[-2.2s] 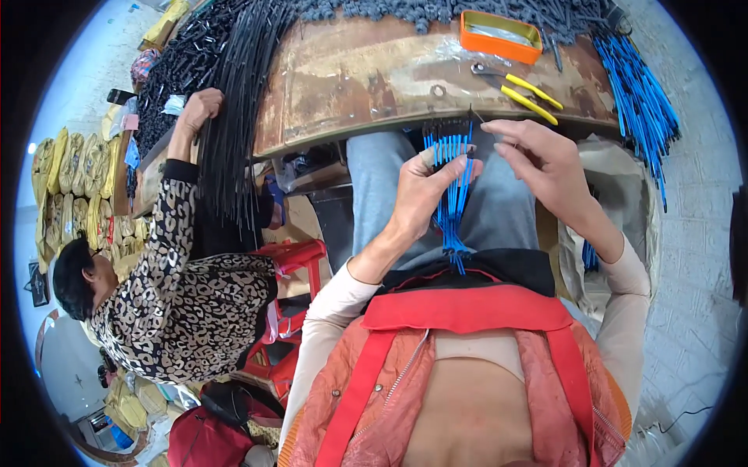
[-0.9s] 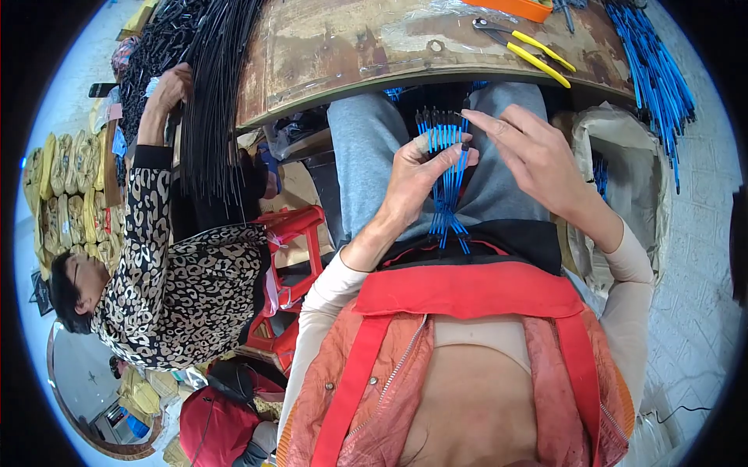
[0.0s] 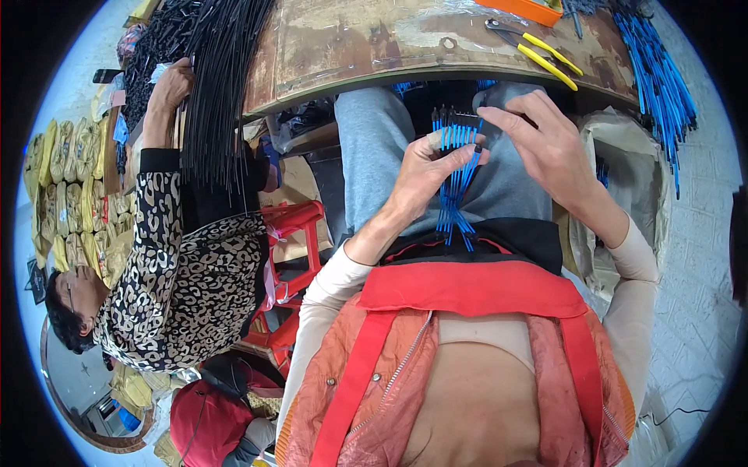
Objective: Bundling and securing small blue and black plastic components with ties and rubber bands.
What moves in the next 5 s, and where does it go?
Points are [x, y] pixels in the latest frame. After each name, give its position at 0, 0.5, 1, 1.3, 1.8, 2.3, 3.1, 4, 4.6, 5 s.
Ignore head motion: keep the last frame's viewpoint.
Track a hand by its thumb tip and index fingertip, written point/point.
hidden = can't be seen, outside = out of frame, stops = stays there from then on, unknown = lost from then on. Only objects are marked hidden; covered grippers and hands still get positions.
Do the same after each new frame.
bundle of blue and black ribs: [456, 175] [454, 162] [464, 186] [476, 211] [450, 150] [442, 138] [463, 99] [451, 107] stops
thin metal wire: [470, 116] [465, 100] [479, 129] [498, 161] [455, 86] [440, 70] [465, 39] [441, 56] stops
thin metal wire: hidden hidden hidden hidden hidden hidden hidden [482, 29] [467, 29] [463, 26]
left hand: [470, 151]/[476, 138] [468, 140]/[475, 128] [463, 143]/[487, 153] [480, 171]/[499, 180] [445, 107]/[472, 120] [438, 93]/[465, 108] [470, 67]/[484, 71] [465, 81]/[473, 70] [462, 80]/[468, 65] [464, 79]/[469, 63]
right hand: [515, 133]/[489, 110] [498, 116]/[476, 95] [519, 139]/[496, 125] [532, 172]/[516, 160] [501, 93]/[467, 79] [463, 78]/[446, 58] outside [511, 40]/[496, 20] [515, 58]/[478, 30] [517, 56]/[478, 24]

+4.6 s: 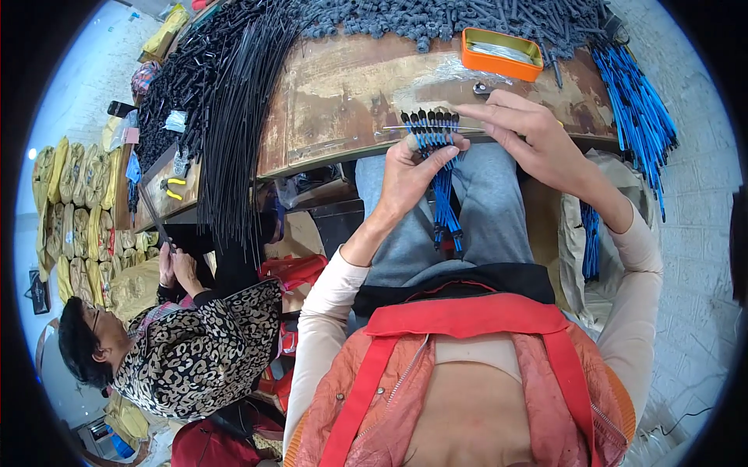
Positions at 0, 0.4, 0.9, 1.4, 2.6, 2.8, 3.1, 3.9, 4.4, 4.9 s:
bundle of blue and black ribs: [441, 175] [440, 174] [442, 174] [443, 176] [442, 172] [444, 171] [443, 170] [450, 178] [454, 183] [457, 185]
thin metal wire: [435, 128] [435, 128] [439, 132] [440, 131] [446, 126] [447, 126] [445, 125] [452, 133] [457, 139] [462, 140]
thin metal wire: [453, 110] [451, 107] [456, 108] [461, 109] [454, 104] [455, 103] [455, 103] [473, 110] [475, 118] [476, 121]
right hand: [493, 131]/[463, 110] [495, 129]/[463, 105] [497, 116]/[472, 101] [491, 120]/[474, 104] [510, 124]/[465, 97] [509, 121]/[464, 95] [504, 117]/[467, 93] [517, 121]/[488, 105] [516, 127]/[489, 112] [510, 128]/[487, 117]

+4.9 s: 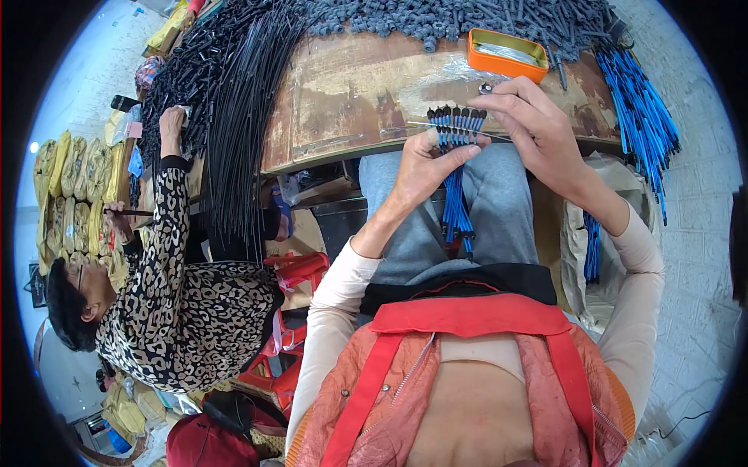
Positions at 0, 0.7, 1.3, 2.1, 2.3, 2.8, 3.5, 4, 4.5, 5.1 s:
bundle of blue and black ribs: [453, 173] [446, 160] [449, 164] [447, 161] [453, 162] [454, 171] [417, 157] [424, 152] [418, 124] [428, 163]
thin metal wire: [458, 130] [450, 120] [457, 122] [455, 121] [460, 122] [465, 126] [419, 107] [426, 116] [412, 64] [430, 153]
thin metal wire: [470, 107] [458, 92] [465, 94] [476, 94] [475, 95] [478, 103] [423, 61] [431, 118] [411, 61] [432, 156]
left hand: [476, 152]/[481, 137] [467, 139]/[471, 124] [470, 143]/[474, 126] [471, 144]/[476, 128] [475, 146]/[480, 130] [478, 151]/[485, 135] [443, 146]/[454, 124] [443, 137]/[448, 123] [397, 134]/[382, 111] [439, 154]/[444, 119]
right hand: [503, 114]/[480, 103] [499, 104]/[468, 87] [502, 103]/[474, 86] [521, 103]/[500, 81] [522, 101]/[507, 85] [515, 67]/[490, 54] [470, 123]/[417, 129] [475, 139]/[465, 124] [408, 94]/[397, 88] [428, 171]/[416, 131]

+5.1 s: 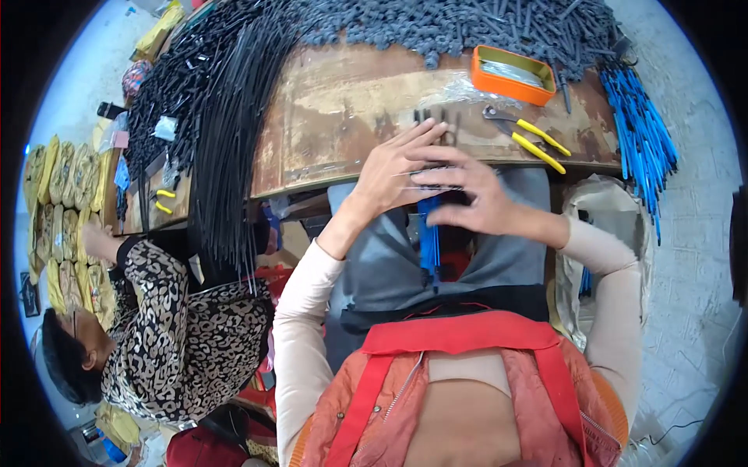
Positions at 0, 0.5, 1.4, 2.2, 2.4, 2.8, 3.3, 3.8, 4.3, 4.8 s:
thin metal wire: [432, 187] [422, 175] [442, 176] [438, 173] [437, 172] [433, 172] [430, 166] [436, 168] stops
thin metal wire: [435, 190] [432, 187] [457, 191] [451, 188] [447, 188] [443, 186] [442, 178] [447, 181] [455, 178] [454, 180]
thin metal wire: hidden hidden [440, 108] [434, 109] [431, 109] [424, 109] [417, 108] stops
left hand: [442, 188]/[449, 149] [435, 183]/[445, 151] [424, 188]/[445, 150] [437, 181]/[442, 150] [437, 181]/[442, 149] [436, 182]/[440, 146] [438, 185]/[443, 140] stops
right hand: [434, 216]/[423, 175] [511, 74]/[513, 68] [464, 123]/[446, 106] [460, 128]/[443, 107] [454, 124]/[437, 106] [445, 111]/[434, 102] [434, 120]/[426, 108] [440, 117]/[424, 103] stops

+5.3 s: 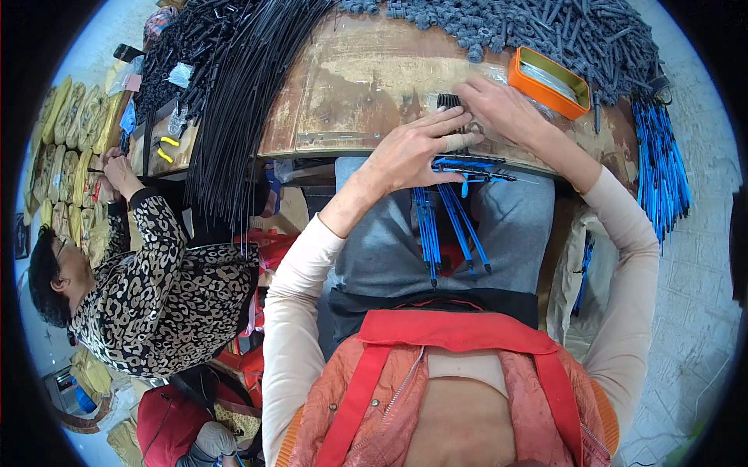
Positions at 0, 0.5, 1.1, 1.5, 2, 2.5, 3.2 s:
bundle of blue and black ribs: [446, 183] [454, 183] [479, 185] [474, 183] [478, 181] [479, 174] [471, 182]
thin metal wire: [482, 175] [476, 149] hidden hidden hidden hidden hidden
thin metal wire: [449, 95] [452, 94] [509, 79] [498, 97] [486, 117] [495, 99] [484, 107]
gray plastic hub piece: hidden hidden hidden hidden [482, 41] [449, 79] [439, 82]
left hand: [462, 176]/[483, 138] [458, 170]/[477, 136] [477, 203]/[480, 178] [474, 210]/[481, 181] [477, 56]/[479, 44] [441, 77]/[443, 58] [426, 81]/[435, 60]
right hand: [474, 107]/[461, 91] [479, 170]/[458, 131] [464, 181]/[454, 154] [463, 168]/[458, 147] [459, 169]/[456, 149] [464, 153]/[458, 134] [473, 162]/[455, 141]

